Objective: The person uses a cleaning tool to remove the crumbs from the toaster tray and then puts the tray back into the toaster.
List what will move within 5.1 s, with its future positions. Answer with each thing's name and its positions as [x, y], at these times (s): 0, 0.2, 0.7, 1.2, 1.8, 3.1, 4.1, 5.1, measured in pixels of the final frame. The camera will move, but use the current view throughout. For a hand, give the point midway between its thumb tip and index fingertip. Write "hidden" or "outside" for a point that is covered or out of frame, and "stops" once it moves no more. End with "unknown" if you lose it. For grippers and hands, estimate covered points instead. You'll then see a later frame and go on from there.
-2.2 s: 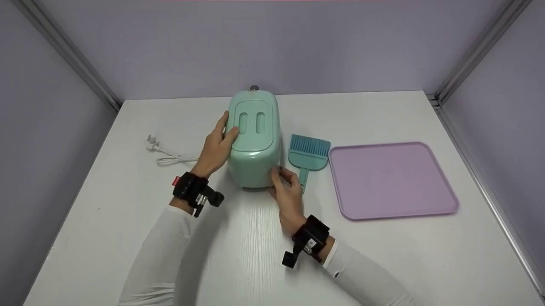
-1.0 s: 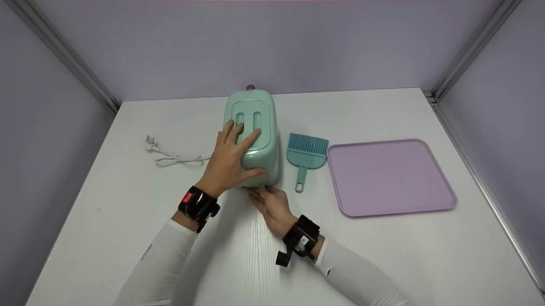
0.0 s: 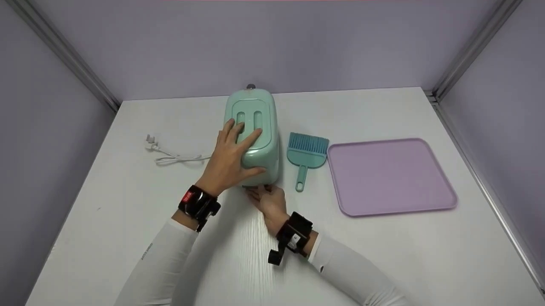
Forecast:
metal toaster crumb tray: [253, 187] [253, 187] [253, 189] [250, 189] [251, 191] [253, 204] [254, 212] [255, 218]
right hand: [257, 185] [257, 185] [259, 190] [258, 185] [257, 190] [255, 217] [256, 234] [259, 244]

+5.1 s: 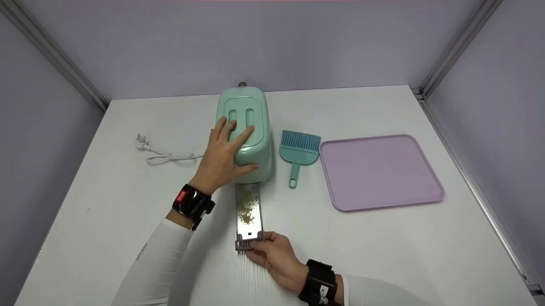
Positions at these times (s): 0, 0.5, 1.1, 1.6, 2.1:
metal toaster crumb tray: [249, 214] [254, 219] [280, 208] [304, 190] [315, 181]
right hand: [253, 241] [259, 247] [285, 235] [308, 217] [320, 207]

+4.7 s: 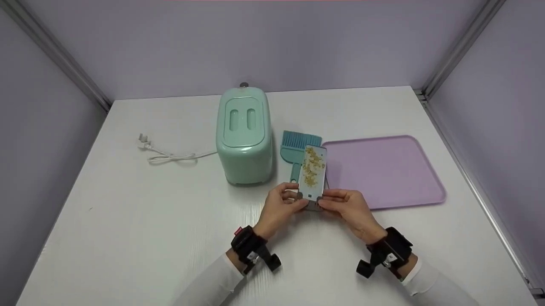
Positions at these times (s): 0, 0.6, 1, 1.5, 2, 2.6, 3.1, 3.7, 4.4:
metal toaster crumb tray: [312, 176] [292, 176] [282, 179] [282, 179] [284, 181] [284, 182] [286, 183] [293, 181] [310, 177]
teal hand brush: [297, 148] [297, 148] [301, 148] [299, 146] [297, 146] [300, 143] [305, 143] [333, 138] [376, 140]
left hand: [302, 195] [280, 195] [270, 199] [269, 200] [271, 201] [271, 201] [272, 202] [279, 199] [296, 192]
right hand: [322, 198] [315, 176] [302, 176] [303, 172] [308, 168] [313, 156] [319, 153] [352, 150] [399, 154]

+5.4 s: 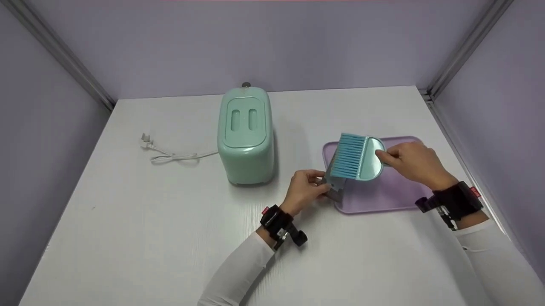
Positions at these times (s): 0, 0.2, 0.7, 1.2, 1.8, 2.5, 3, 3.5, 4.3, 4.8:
metal toaster crumb tray: [336, 183] [337, 184] [338, 175] [342, 171] [345, 173] [344, 172] [337, 172] [339, 171] [340, 174] [342, 180]
teal hand brush: [360, 158] [358, 160] [365, 159] [378, 151] [374, 138] [385, 144] [365, 165] [372, 170] [373, 154] [363, 158]
right hand: [383, 163] [380, 163] [388, 162] [397, 153] [393, 142] [405, 147] [390, 170] [393, 172] [395, 159] [382, 161]

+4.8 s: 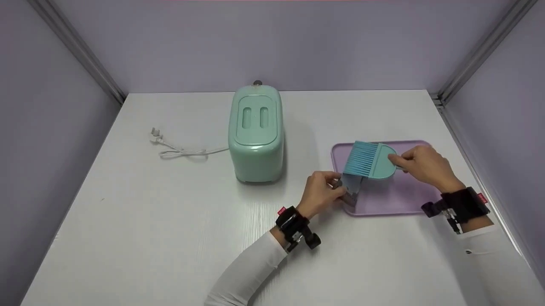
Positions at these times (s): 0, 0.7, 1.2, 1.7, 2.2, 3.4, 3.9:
teal hand brush: [373, 161] [388, 161] [373, 168] [377, 173] [388, 167] [394, 161] [402, 151]
right hand: [392, 164] [408, 164] [392, 169] [396, 172] [409, 169] [416, 164] [424, 157]

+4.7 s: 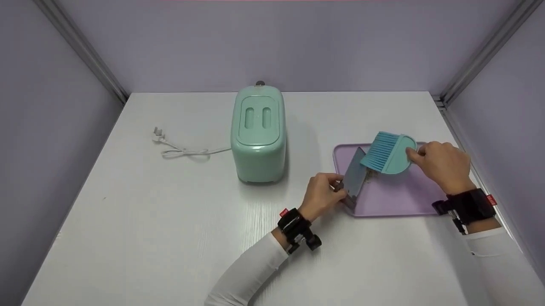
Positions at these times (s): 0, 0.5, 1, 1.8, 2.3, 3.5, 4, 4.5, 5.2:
teal hand brush: [391, 154] [400, 159] [404, 150] [398, 152] [403, 159] [397, 163] [404, 153] [389, 144] [394, 154]
right hand: [411, 159] [421, 164] [425, 156] [420, 162] [426, 168] [423, 172] [427, 164] [410, 153] [418, 162]

